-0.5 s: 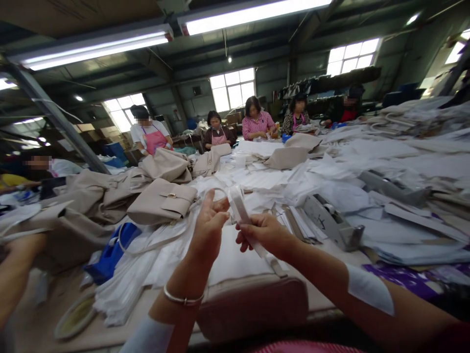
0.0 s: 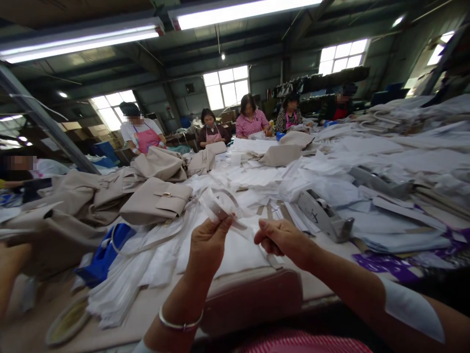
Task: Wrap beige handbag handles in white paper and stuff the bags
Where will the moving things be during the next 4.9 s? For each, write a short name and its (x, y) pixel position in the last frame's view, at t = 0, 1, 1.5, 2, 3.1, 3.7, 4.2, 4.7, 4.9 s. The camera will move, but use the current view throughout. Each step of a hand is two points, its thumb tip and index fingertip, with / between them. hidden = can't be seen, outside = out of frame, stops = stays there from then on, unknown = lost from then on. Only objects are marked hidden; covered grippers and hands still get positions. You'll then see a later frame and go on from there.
beige strap in white wrapping: (222, 206) (242, 211) (241, 218) (233, 216) (231, 216) (231, 223) stops
right hand: (256, 222)/(255, 244) (248, 236)/(247, 237) (239, 239)/(252, 241) (240, 239)/(251, 246) (238, 246)/(243, 255) (239, 246)/(247, 250) (237, 231)/(250, 237) (240, 226)/(245, 237) (237, 225)/(244, 235)

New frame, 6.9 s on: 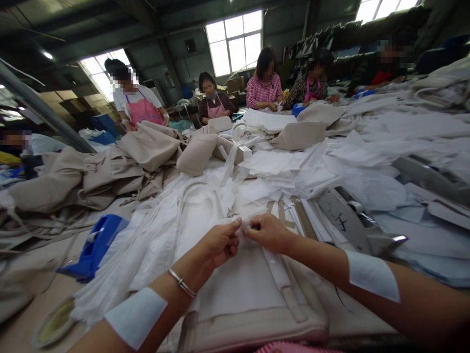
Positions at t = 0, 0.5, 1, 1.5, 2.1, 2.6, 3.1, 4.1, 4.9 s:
beige handbag: (250, 302) (252, 299) (250, 304) (251, 298) (252, 299) (251, 297) (243, 307) (225, 295) (229, 282)
beige strap in white wrapping: (244, 224) (245, 229) (243, 228) (238, 225) (242, 226) (249, 236) (262, 279) (269, 263) (268, 255)
left hand: (245, 221)/(238, 232) (253, 231)/(250, 241) (253, 230)/(255, 239) (237, 219)/(238, 231) (249, 225)/(245, 238) (254, 233)/(251, 247) (260, 259)/(265, 298) (284, 292)/(282, 306) (277, 277)/(275, 296)
right hand: (246, 233)/(256, 238) (246, 224)/(254, 227) (244, 224)/(253, 227) (247, 216)/(246, 217) (261, 230)/(265, 223) (273, 262)/(283, 263) (265, 263)/(273, 273) (270, 288)/(269, 256) (277, 211)/(280, 207)

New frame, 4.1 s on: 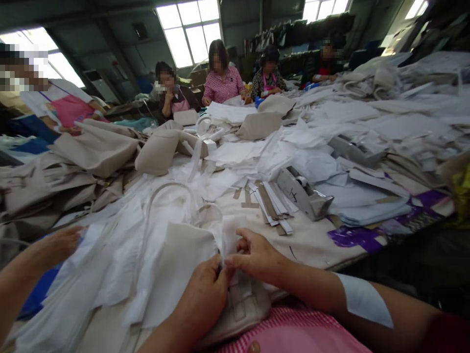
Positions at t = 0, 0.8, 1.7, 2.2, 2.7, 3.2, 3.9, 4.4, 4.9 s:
beige handbag: (197, 282) (202, 265) (208, 274) (207, 278) (207, 277) (213, 279) (215, 274) (193, 288) (179, 297)
beige strap in white wrapping: (227, 241) (226, 235) (226, 239) (227, 239) (227, 240) (223, 245) (219, 250) (220, 249) (213, 253)
small cardboard strip: hidden hidden (277, 235) (278, 219) (298, 231) (253, 240) (240, 243) (205, 264) (149, 299)
left hand: (237, 261)/(238, 272) (233, 250)/(234, 267) (234, 252)/(232, 269) (237, 255)/(235, 271) (236, 255)/(236, 272) (235, 257)/(234, 271) (229, 260)/(229, 271) (225, 270)/(230, 278) (220, 277)/(226, 280)
right hand: (227, 261)/(230, 236) (241, 197)/(244, 193) unknown

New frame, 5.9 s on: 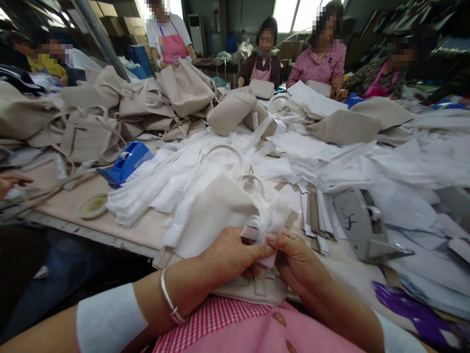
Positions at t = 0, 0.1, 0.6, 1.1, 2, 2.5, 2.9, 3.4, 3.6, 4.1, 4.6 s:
beige handbag: (224, 233) (225, 232) (233, 233) (229, 237) (228, 240) (226, 240) (226, 238) (228, 235) (231, 238) (238, 236) (249, 227)
beige strap in white wrapping: (272, 226) (271, 224) (271, 226) (260, 237) (266, 238) (267, 234) (268, 230) (268, 226) (273, 227) (278, 224) (276, 230)
small cardboard strip: (251, 232) (251, 229) (253, 225) (254, 238) (261, 236) (262, 242) (262, 240) (262, 238) (265, 238) (271, 237) (273, 233)
left hand: (277, 244)/(269, 255) (277, 242)/(269, 256) (276, 244)/(263, 262) (266, 252)/(258, 265) (277, 253)/(265, 264) (276, 253)/(267, 264) (267, 252)/(266, 257) (270, 246)/(264, 260) (269, 248)/(264, 259) (278, 241)/(272, 257) (281, 240)/(273, 247)
right hand: (265, 236)/(257, 233) (267, 237)/(257, 233) (295, 251)/(281, 249) (270, 240)/(268, 251) (274, 242)/(262, 243) (270, 240)/(275, 248) (256, 240)/(264, 247) (274, 246)/(269, 248) (281, 256)/(267, 243) (294, 263)/(281, 246) (420, 233)/(409, 237)

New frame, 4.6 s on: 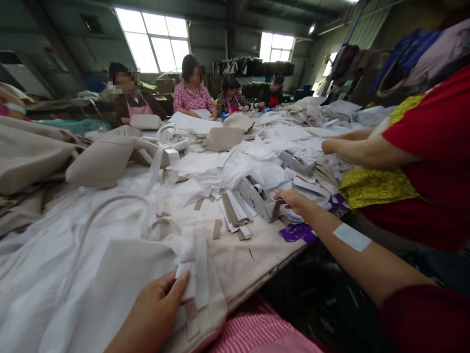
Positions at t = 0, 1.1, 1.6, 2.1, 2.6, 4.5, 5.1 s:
beige handbag: (154, 289) (148, 308) (146, 313) (146, 313) (149, 311) (192, 286) (175, 321)
beige strap in white wrapping: (188, 265) (188, 257) (187, 262) (190, 261) (187, 261) (198, 250) hidden
beige strap in white wrapping: (114, 200) (114, 200) (114, 200) (114, 200) (114, 200) (112, 210) (81, 200)
small cardboard strip: (187, 271) (185, 275) (184, 279) (187, 277) (183, 278) (197, 253) hidden
left hand: (192, 273)/(196, 282) (190, 278)/(193, 294) (188, 282)/(189, 295) (191, 283)/(186, 295) (190, 280)/(192, 299) (64, 303)/(56, 311) outside
right hand: (276, 191)/(275, 196) (206, 269)/(212, 280) (182, 276)/(198, 282) (187, 280)/(202, 283) (190, 280)/(201, 284) (188, 242)/(199, 238) (141, 275)/(128, 265)

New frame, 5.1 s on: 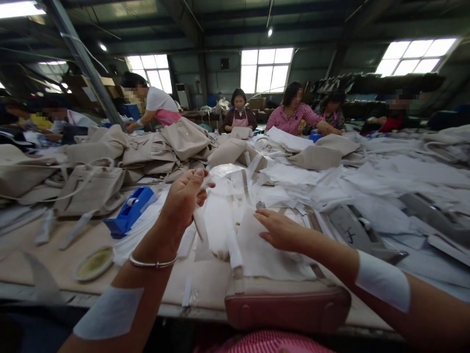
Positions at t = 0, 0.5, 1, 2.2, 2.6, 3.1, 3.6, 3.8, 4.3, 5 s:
beige strap in white wrapping: (220, 173) (240, 188) (250, 191) (266, 199) (250, 200) (259, 204) (262, 207) (257, 205) (262, 214) (262, 215)
left hand: (207, 175)/(207, 174) (251, 190)/(251, 188) (263, 182)/(263, 179) (292, 225)/(288, 237) (275, 233)/(278, 237) (272, 233)/(264, 235) (280, 243)/(274, 249) (269, 235)/(267, 247) (277, 248)/(277, 255) (273, 256)/(277, 264)
right hand: (263, 237)/(253, 225) (260, 218)/(252, 223) (260, 229)/(256, 239) (282, 230)/(284, 250) (280, 224)/(276, 241) (282, 238)/(272, 239) (282, 238)/(277, 244) (284, 233)/(279, 232) (272, 247)/(275, 255) (273, 246)/(276, 253)

